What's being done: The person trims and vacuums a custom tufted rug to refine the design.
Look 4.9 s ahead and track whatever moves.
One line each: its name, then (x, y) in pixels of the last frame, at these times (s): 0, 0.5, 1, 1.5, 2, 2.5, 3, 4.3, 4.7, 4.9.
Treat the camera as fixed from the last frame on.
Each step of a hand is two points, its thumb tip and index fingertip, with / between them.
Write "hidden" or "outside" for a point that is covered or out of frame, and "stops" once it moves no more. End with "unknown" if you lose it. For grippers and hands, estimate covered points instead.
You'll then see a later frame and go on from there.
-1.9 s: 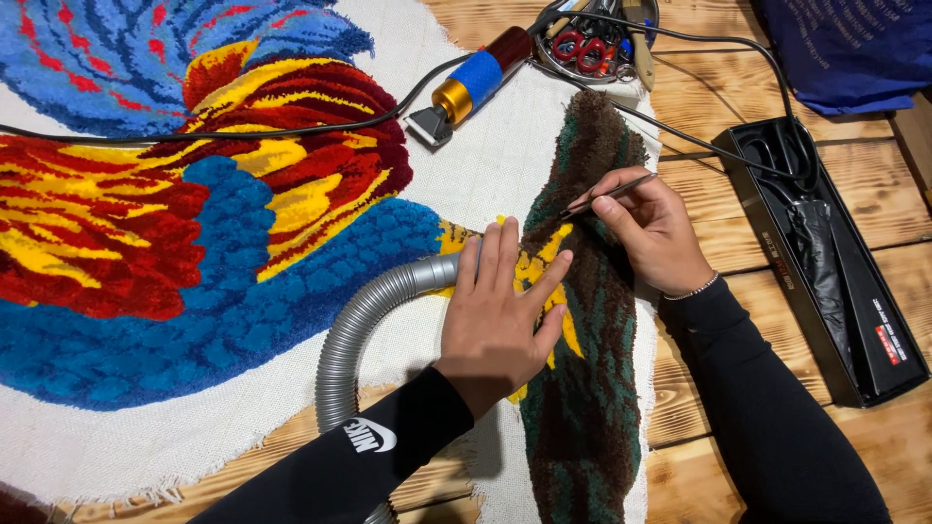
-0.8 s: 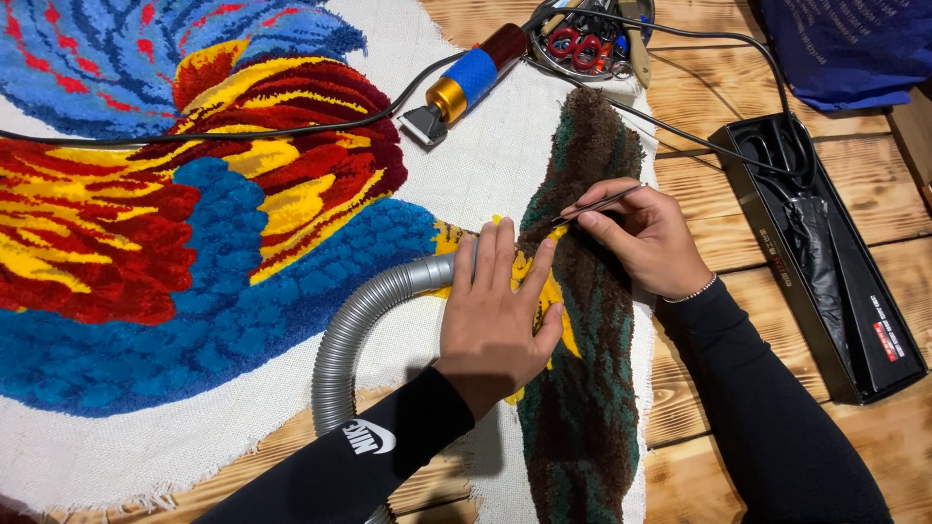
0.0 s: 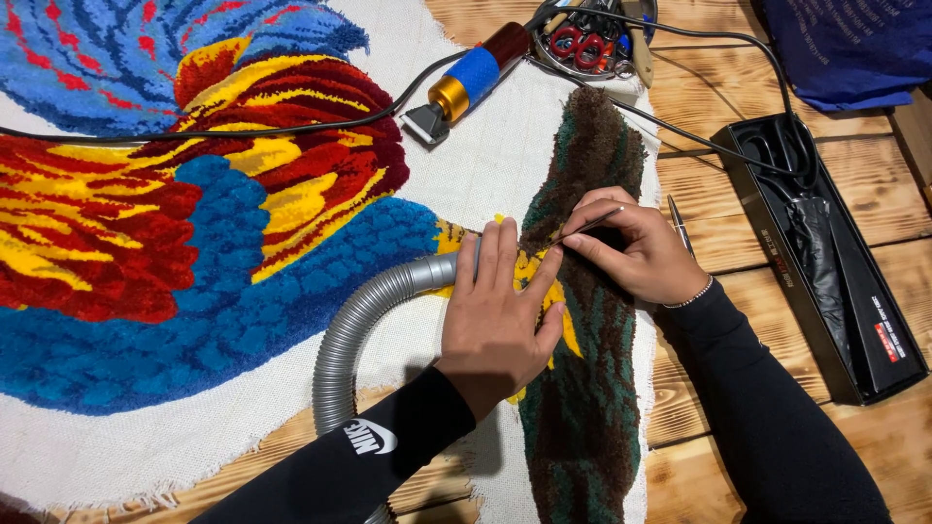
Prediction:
metal tweezers: (585, 226) (595, 219) (604, 209) (587, 225) (587, 223) (588, 222) (585, 229) (600, 225) (585, 232) (614, 216)
right hand: (574, 244)/(572, 235) (583, 237)/(582, 226) (585, 227)/(587, 219) (576, 245)/(573, 232) (576, 243)/(574, 232) (575, 241)/(574, 234) (573, 249)/(571, 239) (583, 242)/(582, 232) (575, 247)/(575, 236) (589, 236)/(587, 227)

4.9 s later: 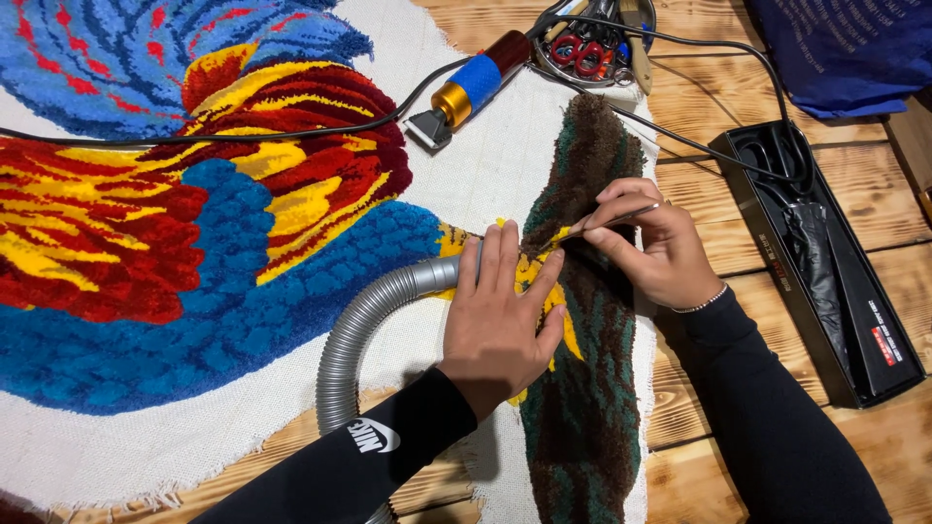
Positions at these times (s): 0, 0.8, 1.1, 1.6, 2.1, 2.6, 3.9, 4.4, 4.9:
metal tweezers: (612, 221) (604, 223) (586, 233) (600, 225) (598, 223) (582, 233) (586, 232) (588, 231) (600, 220)
right hand: (588, 241)/(585, 232) (585, 243)/(583, 234) (574, 250)/(575, 239) (583, 244)/(581, 234) (582, 242)/(579, 234) (570, 251)/(566, 241) (575, 251)/(574, 240) (577, 248)/(575, 237) (581, 241)/(579, 230)

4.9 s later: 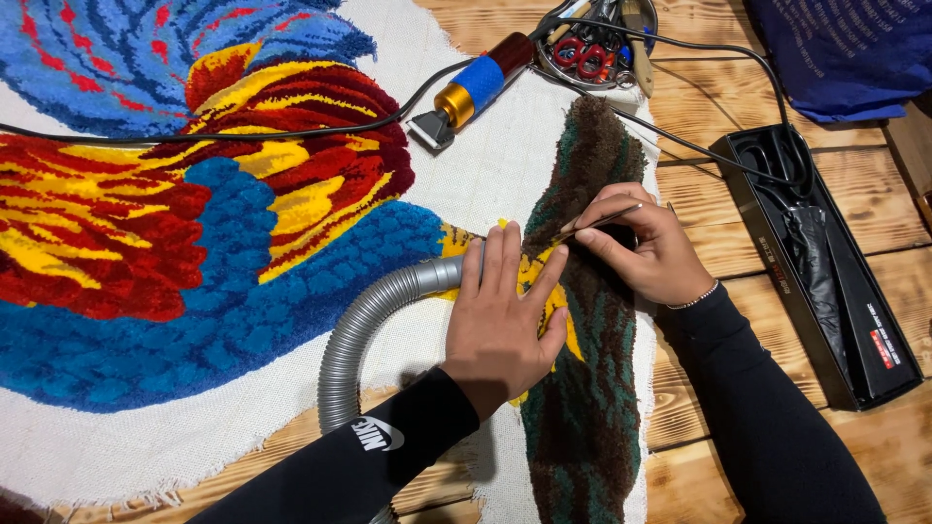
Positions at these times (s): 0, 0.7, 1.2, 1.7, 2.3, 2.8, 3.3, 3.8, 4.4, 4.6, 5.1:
metal tweezers: (600, 221) (601, 222) (588, 232) (595, 231) (599, 228) (620, 217) (591, 230) stops

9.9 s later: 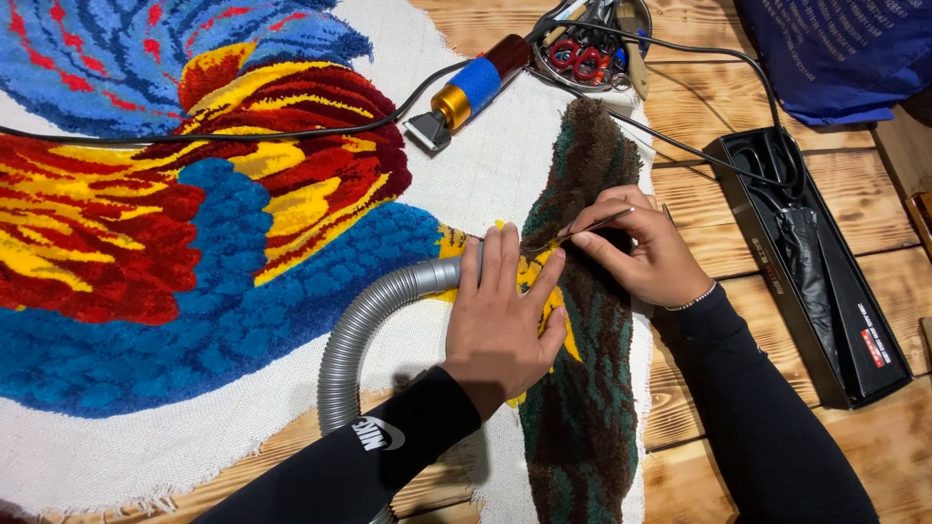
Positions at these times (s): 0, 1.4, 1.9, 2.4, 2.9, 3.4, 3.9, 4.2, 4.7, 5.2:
metal tweezers: (593, 227) (589, 227) (594, 225) (602, 221) (601, 221) (611, 218) (594, 227) (595, 227) (585, 232) (599, 223)

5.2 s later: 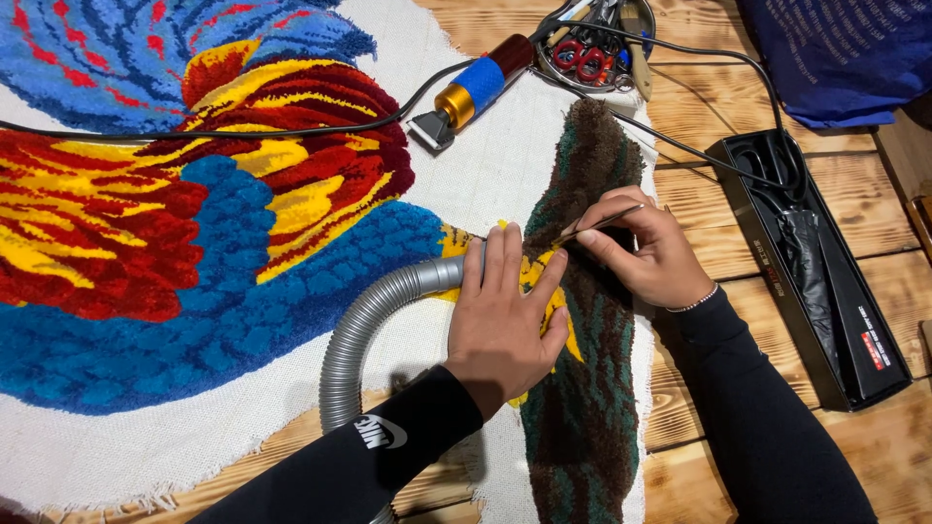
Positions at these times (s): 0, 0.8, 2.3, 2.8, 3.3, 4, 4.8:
metal tweezers: (600, 223) (599, 222) (617, 200) (618, 203) (620, 202) (617, 202) (652, 179)
gray ribbed vacuum hose: (357, 325) (357, 325) (357, 325) (357, 325) (357, 325) (357, 325) (421, 353)
left hand: (562, 308)/(555, 248) (562, 309)/(556, 247) (566, 294)/(567, 234) (567, 297)/(550, 230) (570, 307)/(557, 243) (565, 292)/(537, 209) (559, 260)/(551, 225)
right hand: (584, 241)/(583, 230) (584, 237)/(584, 226) (606, 214)/(606, 195) (608, 214)/(604, 199) (608, 215)/(606, 197) (607, 214)/(605, 197) (645, 185)/(643, 174)

